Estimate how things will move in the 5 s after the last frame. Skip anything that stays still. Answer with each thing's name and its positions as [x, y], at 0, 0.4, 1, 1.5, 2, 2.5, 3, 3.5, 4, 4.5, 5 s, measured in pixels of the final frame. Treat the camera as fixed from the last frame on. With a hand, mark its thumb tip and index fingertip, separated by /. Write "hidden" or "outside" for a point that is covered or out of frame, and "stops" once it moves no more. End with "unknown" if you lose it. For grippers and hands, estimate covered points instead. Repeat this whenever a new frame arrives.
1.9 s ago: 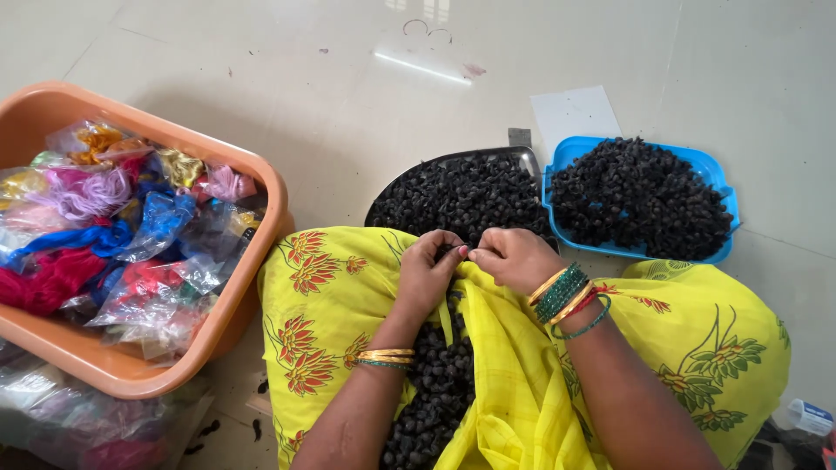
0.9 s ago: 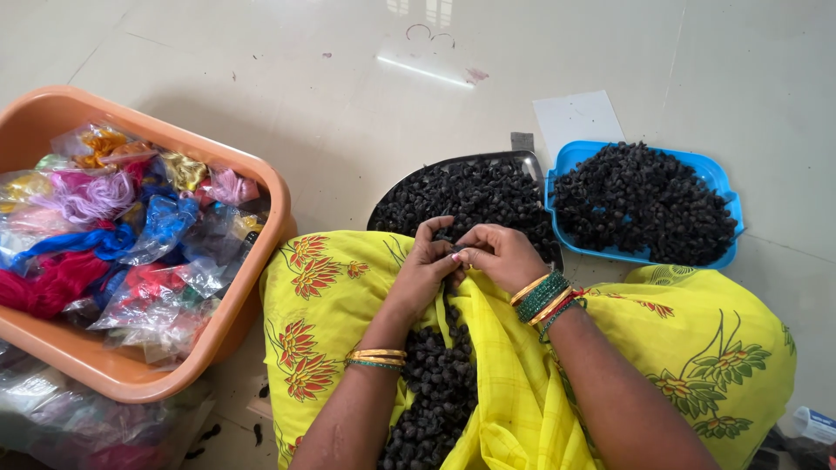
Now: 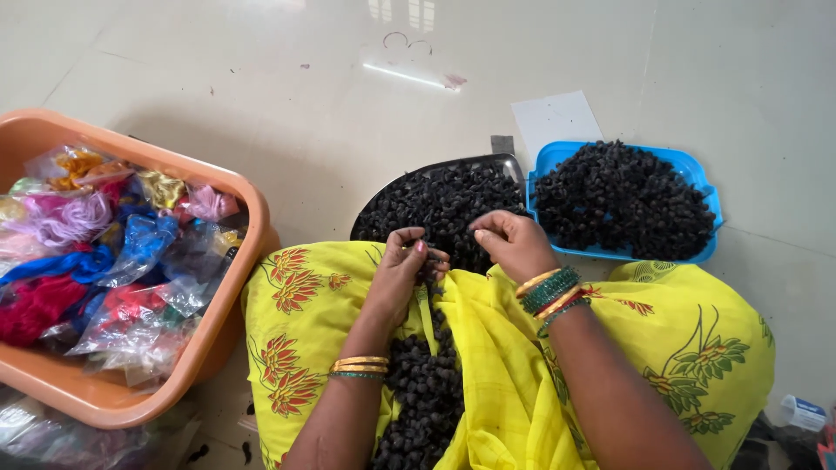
left hand: [422, 240]/[425, 233] [419, 234]/[423, 218] [449, 263]/[437, 238] [445, 260]/[442, 256] [448, 259]/[445, 261] [435, 255]/[442, 252] [442, 263]/[437, 231] [447, 265]/[447, 248] [419, 248]/[416, 243] [451, 267]/[446, 241] [455, 261]/[446, 245]
right hand: [477, 232]/[474, 230] [447, 263]/[430, 248] [448, 267]/[448, 256] [461, 263]/[448, 251] [458, 264]/[464, 262] [545, 222]/[540, 219] [451, 272]/[443, 251] [452, 262]/[457, 253] [492, 281]/[492, 280] [458, 275]/[438, 255] [478, 254]/[481, 253]

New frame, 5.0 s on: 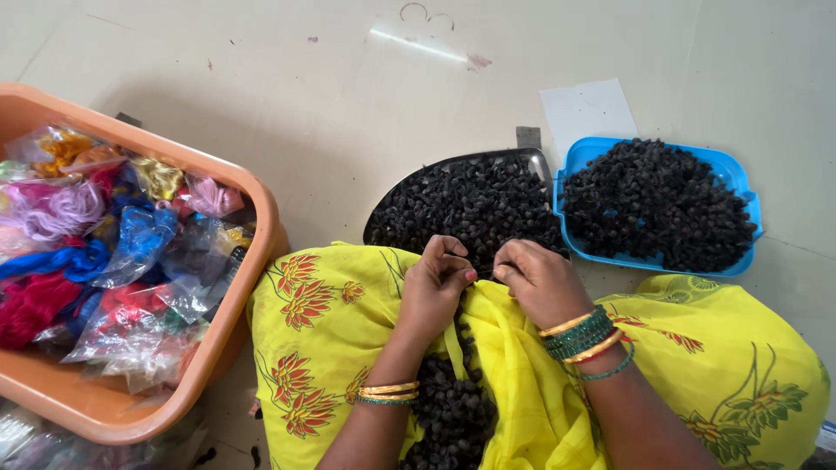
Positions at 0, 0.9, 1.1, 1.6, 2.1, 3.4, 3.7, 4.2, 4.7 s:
string of black fabric buds: [451, 403] [441, 400] [438, 405] [440, 419] [433, 445] [429, 414] [424, 417] [430, 422] [433, 418]
left hand: [471, 272]/[462, 255] [460, 261]/[447, 224] [462, 263]/[447, 225] [476, 273]/[468, 273] [454, 307]/[456, 305] [452, 304]/[442, 282] [430, 289]/[418, 281] [436, 301]/[447, 302] [456, 321]/[449, 280]
right hand: [499, 267]/[501, 266] [480, 264]/[457, 248] [469, 273]/[456, 254] [497, 247]/[498, 252] [587, 215]/[581, 213] [458, 320]/[466, 318] [486, 335]/[489, 336] [480, 298]/[468, 279] [465, 316]/[463, 306]

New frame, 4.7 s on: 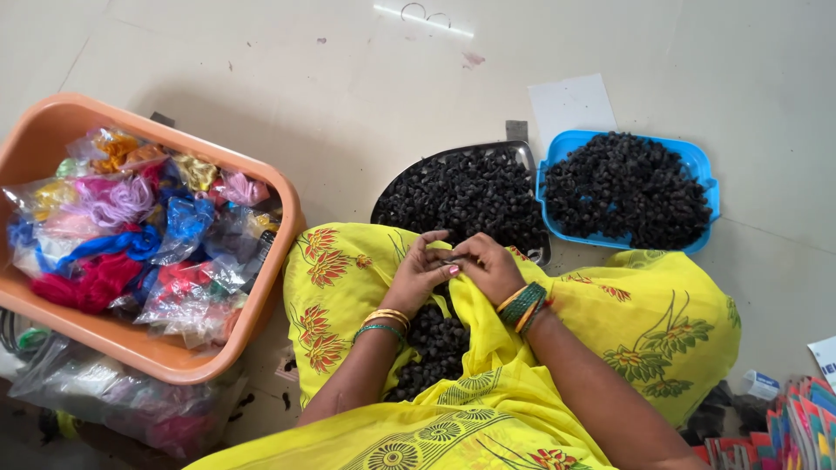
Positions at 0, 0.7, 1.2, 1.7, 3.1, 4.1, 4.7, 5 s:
left hand: [453, 266]/[446, 234] [452, 256]/[453, 256] [411, 240]/[410, 244] [468, 266]/[457, 254] [472, 266]/[474, 260] [475, 271]/[478, 272] [458, 258]/[454, 236] [462, 255]/[452, 233]
right hand: [459, 261]/[458, 254] [458, 261]/[449, 246] [544, 204]/[545, 204] [464, 303]/[461, 299] [483, 253]/[480, 251] [525, 229]/[516, 234] [484, 243]/[476, 230] [472, 254]/[470, 250]

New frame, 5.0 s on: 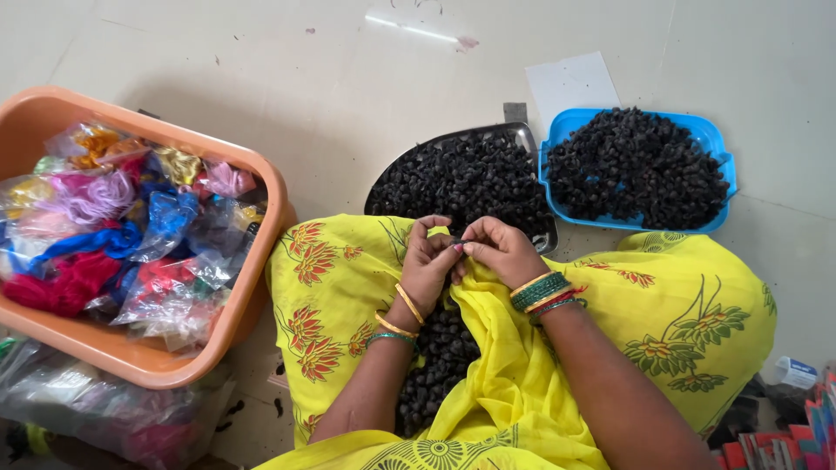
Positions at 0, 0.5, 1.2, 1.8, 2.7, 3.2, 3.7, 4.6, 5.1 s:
left hand: [459, 246]/[448, 223] [464, 254]/[451, 241] [452, 232]/[447, 213] [467, 233]/[468, 222] [476, 241]/[477, 241] [478, 257]/[479, 259] [458, 227]/[452, 230] [482, 247]/[474, 252] [459, 258]/[480, 237]
right hand: [470, 245]/[467, 241] [487, 227]/[492, 252] [502, 201]/[509, 179] [479, 226]/[479, 220] [487, 221]/[487, 223] [566, 183]/[568, 191] [468, 240]/[463, 225] [509, 214]/[503, 212] [496, 216]/[487, 199]

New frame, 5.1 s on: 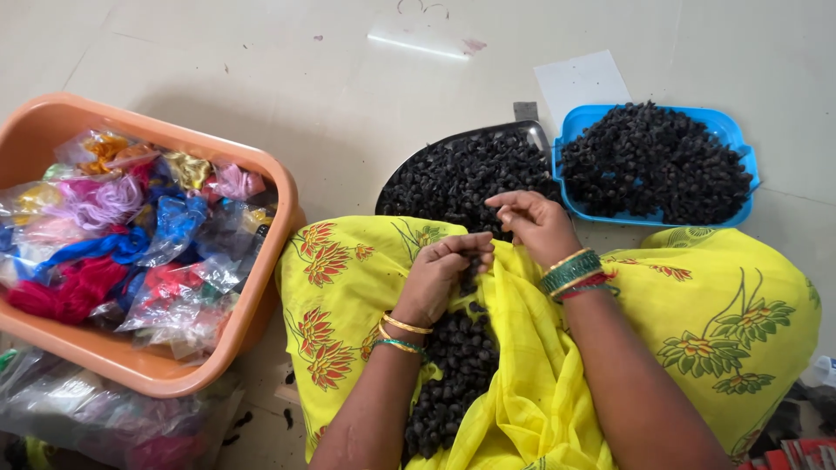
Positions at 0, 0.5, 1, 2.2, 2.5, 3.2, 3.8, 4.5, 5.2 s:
left hand: [467, 260]/[489, 238] [477, 250]/[449, 201] [484, 250]/[477, 250] [467, 245]/[469, 228] [466, 245]/[469, 246] [476, 255]/[483, 259] [462, 245]/[454, 225] [481, 256]/[473, 259] [467, 250]/[458, 249]
right hand: [506, 217]/[496, 200] [484, 252]/[469, 243] [493, 227]/[492, 224] [475, 247]/[477, 238] [478, 244]/[473, 234] [551, 171]/[547, 184] [475, 255]/[461, 245] [487, 223]/[484, 236] [476, 249]/[461, 236]

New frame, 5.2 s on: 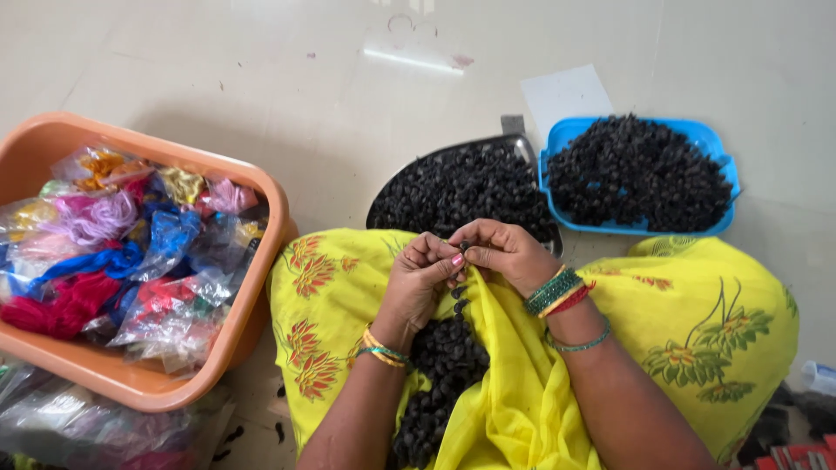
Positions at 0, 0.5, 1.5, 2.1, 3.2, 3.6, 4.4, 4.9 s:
string of black fabric buds: [445, 369] [423, 358] stops
left hand: [457, 256]/[448, 254] [452, 258]/[446, 256] [450, 250]/[430, 208] [447, 261]/[433, 230] [450, 236]/[451, 244] [454, 253]/[458, 261] [441, 231]/[436, 225] [449, 249]/[444, 229]
right hand: [466, 254]/[451, 242] [507, 204]/[502, 203] [461, 250]/[458, 241] [542, 174]/[540, 178] [454, 225]/[456, 233] [530, 152]/[531, 171] [451, 240]/[446, 238] [531, 167]/[525, 174]

